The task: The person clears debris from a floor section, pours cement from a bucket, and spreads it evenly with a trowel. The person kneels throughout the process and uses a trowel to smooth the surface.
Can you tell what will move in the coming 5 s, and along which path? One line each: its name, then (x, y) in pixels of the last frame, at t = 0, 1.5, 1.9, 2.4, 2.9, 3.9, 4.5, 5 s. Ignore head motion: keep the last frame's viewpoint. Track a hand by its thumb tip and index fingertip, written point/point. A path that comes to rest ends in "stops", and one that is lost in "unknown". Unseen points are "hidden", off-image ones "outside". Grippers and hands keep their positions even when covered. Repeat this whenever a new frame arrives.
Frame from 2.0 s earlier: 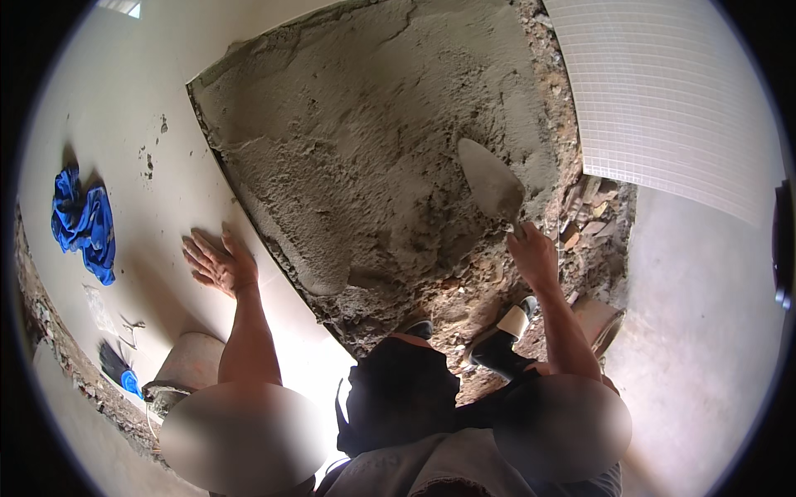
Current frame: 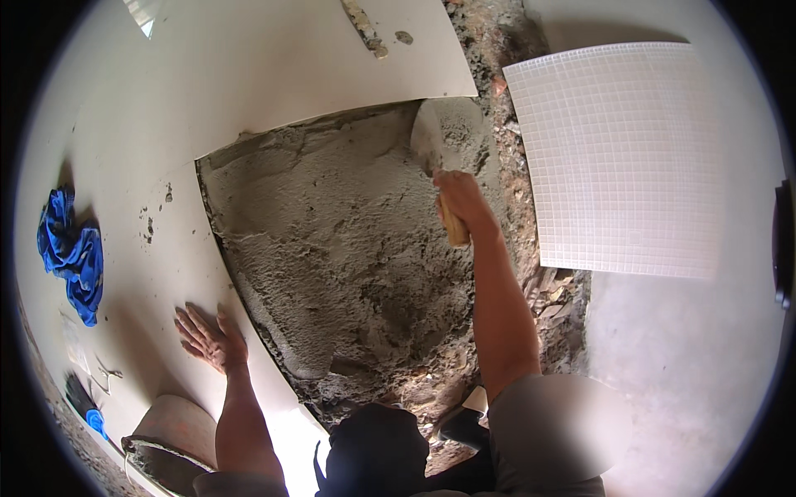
steel trowel with wooden handle: (437, 157) (426, 153) (453, 150) (399, 177) (316, 190) (257, 195) (283, 210) (271, 175)
right hand: (440, 174)/(439, 190) (438, 171)/(437, 188) (446, 164)/(446, 182) (410, 198)/(412, 213) (325, 220)/(335, 229) (280, 218)/(303, 212) (322, 241)/(338, 222) (292, 185)/(314, 172)

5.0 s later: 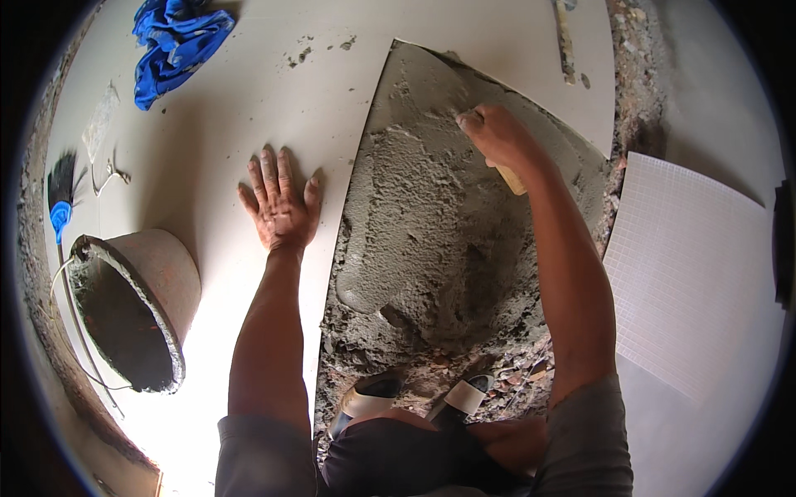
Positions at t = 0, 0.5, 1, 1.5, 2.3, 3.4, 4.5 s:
steel trowel with wooden handle: (450, 104) (476, 114) (561, 175) (564, 150) (598, 207) (577, 261) (617, 233)
right hand: (470, 124)/(482, 129) (496, 152)/(505, 153) (569, 195)/(571, 204) (579, 162)/(583, 168) (613, 226)/(607, 233) (580, 291)/(583, 293) (598, 257)/(600, 255)

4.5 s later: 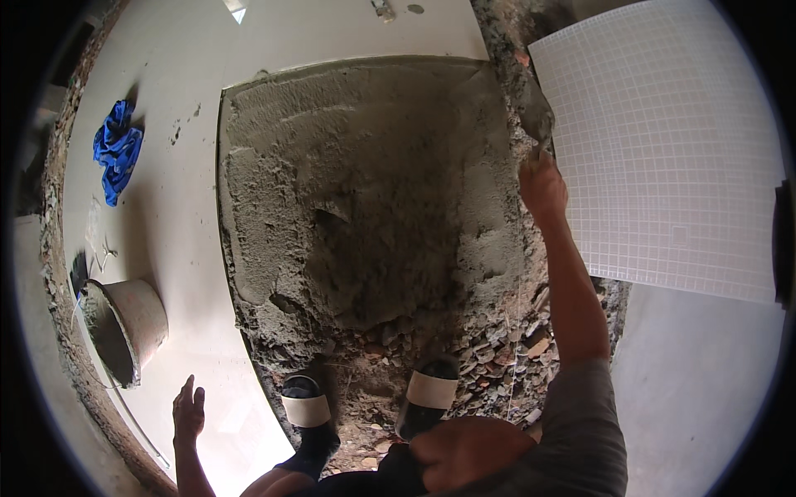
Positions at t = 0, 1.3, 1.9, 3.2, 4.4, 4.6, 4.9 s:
steel trowel with wooden handle: (537, 128) (490, 105) (517, 147) (508, 160) (328, 268) (348, 163) (345, 152)
left hand: (200, 390)/(191, 378) (202, 388)/(196, 380) (203, 381)/(196, 373) (197, 382)/(190, 374) (218, 416)/(210, 408) (205, 366)/(189, 359) (204, 350)/(186, 347)
right hand: (526, 166)/(536, 166) (499, 119)/(500, 130) (528, 161)/(530, 177) (524, 175)/(527, 187) (362, 271)/(382, 252) (379, 206)/(397, 181) (382, 190)/(386, 164)

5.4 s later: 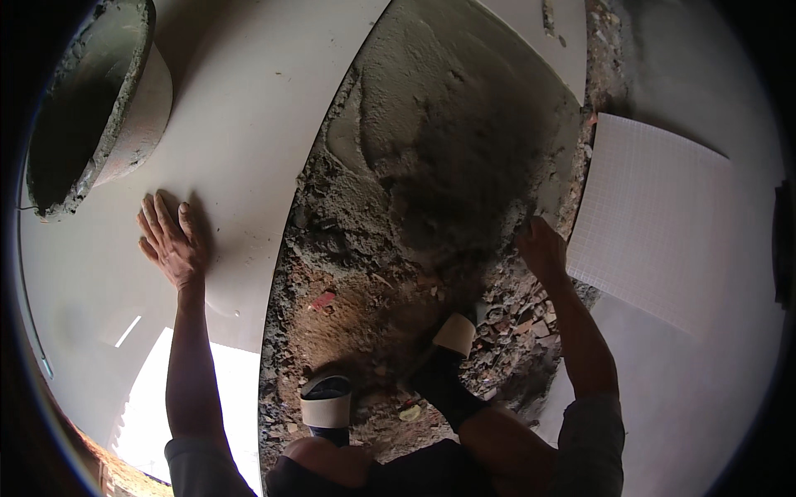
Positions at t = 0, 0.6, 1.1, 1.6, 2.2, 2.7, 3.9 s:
steel trowel with wooden handle: (512, 201) (529, 197) (515, 220) (464, 207) (447, 177) (356, 251) (447, 251)
right hand: (521, 232)/(529, 228) (525, 234)/(535, 229) (516, 252)/(526, 246) (489, 246)/(498, 234) (467, 201)/(483, 182) (377, 307)/(389, 283) (421, 281)/(414, 279)

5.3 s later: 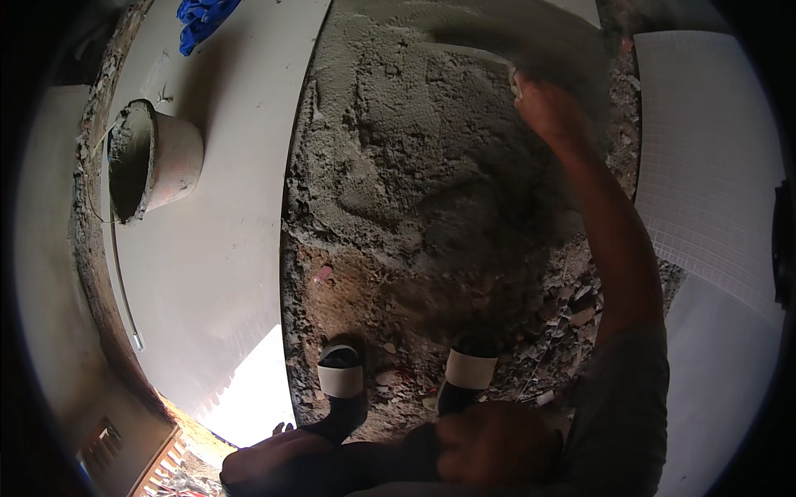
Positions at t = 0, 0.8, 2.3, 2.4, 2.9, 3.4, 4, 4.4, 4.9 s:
steel trowel with wooden handle: (488, 67) (567, 156) (515, 216) (543, 239) (555, 274) (588, 126) (618, 221) (571, 241) (442, 164)
left hand: (480, 361)/(459, 380) (486, 382)/(472, 398) (380, 275)/(370, 279) (376, 270)/(366, 274) (362, 256)/(356, 258) (353, 250)/(349, 250) (347, 233)/(345, 232) (287, 307)/(287, 304) (272, 383)/(271, 381)
right hand: (523, 107)/(523, 89) (571, 206)/(576, 192) (498, 269)/(510, 256) (521, 274)/(527, 267) (554, 303)/(550, 302) (599, 162)/(607, 157) (601, 263)/(609, 259) (559, 279)/(569, 269) (459, 214)/(469, 199)

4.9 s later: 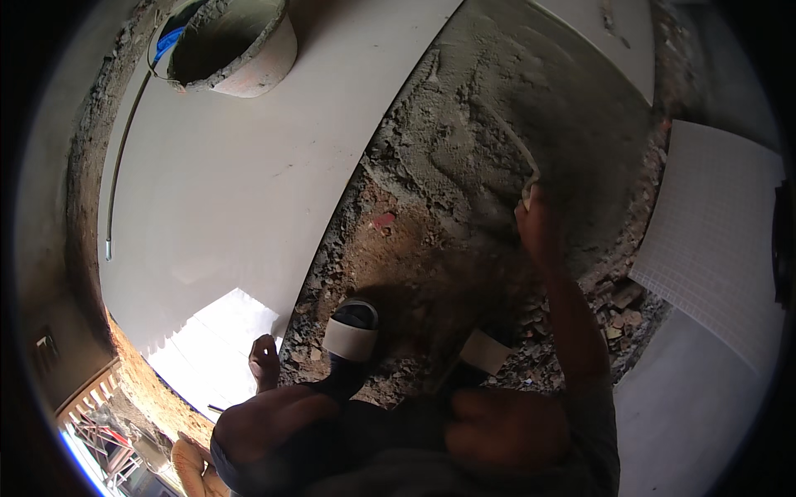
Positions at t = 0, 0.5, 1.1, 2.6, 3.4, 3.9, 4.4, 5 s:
steel trowel with wooden handle: (519, 162) (484, 162) (551, 112) (475, 256) (505, 223) (544, 265) (568, 301) (644, 414)
left hand: (258, 332)/(258, 329) (339, 234)/(328, 207) (313, 154)/(288, 133) unknown
right hand: (521, 206)/(531, 197) (490, 208)/(501, 197) (547, 138)/(559, 133) (456, 277)/(453, 284) (482, 259)/(486, 261) (535, 306)/(547, 306) (556, 323)/(551, 326) (622, 456)/(618, 461)

